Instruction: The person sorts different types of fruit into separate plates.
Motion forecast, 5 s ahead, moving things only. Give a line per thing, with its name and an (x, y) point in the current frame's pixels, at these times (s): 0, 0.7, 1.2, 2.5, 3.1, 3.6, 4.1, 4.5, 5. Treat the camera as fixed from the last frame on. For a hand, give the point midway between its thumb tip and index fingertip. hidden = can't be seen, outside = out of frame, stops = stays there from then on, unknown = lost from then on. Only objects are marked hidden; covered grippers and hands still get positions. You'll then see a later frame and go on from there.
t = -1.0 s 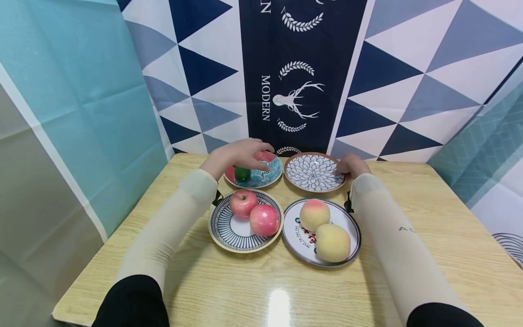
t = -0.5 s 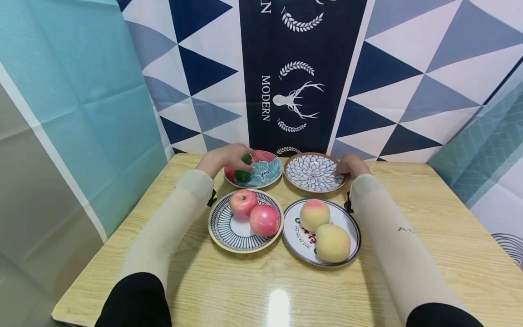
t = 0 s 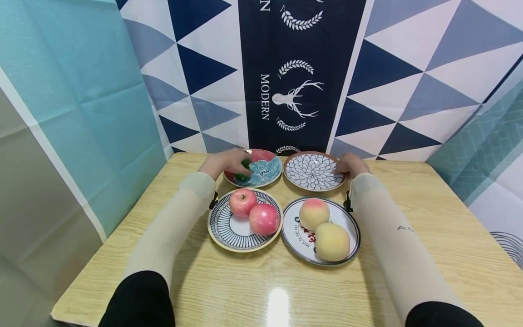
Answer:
green lime: (242, 174) (245, 172) (247, 171) (297, 159) (312, 161) (316, 162) (322, 166) stops
left hand: (261, 169) (260, 176) (261, 177) (308, 167) (323, 169) (328, 169) (334, 174) stops

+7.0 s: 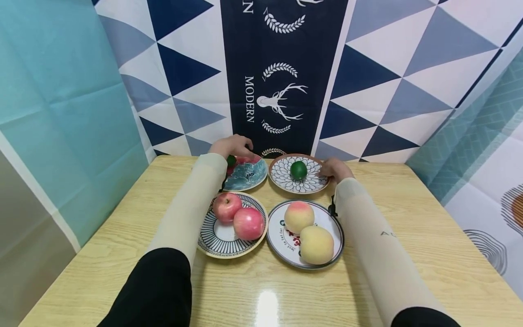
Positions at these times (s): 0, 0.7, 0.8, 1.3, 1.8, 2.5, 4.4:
green lime: (230, 161) (230, 161) (230, 160) (230, 162) (234, 159) (256, 158) (285, 170)
left hand: (262, 153) (243, 163) (242, 164) (241, 166) (245, 163) (266, 162) (299, 175)

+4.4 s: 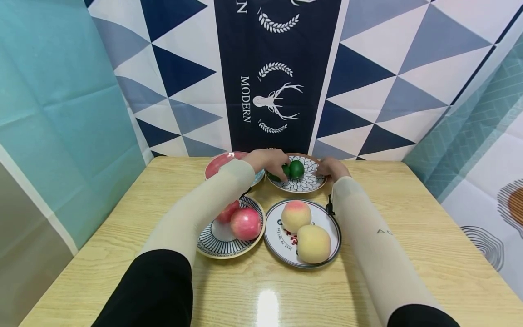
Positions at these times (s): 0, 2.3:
left hand: (296, 175) (265, 156)

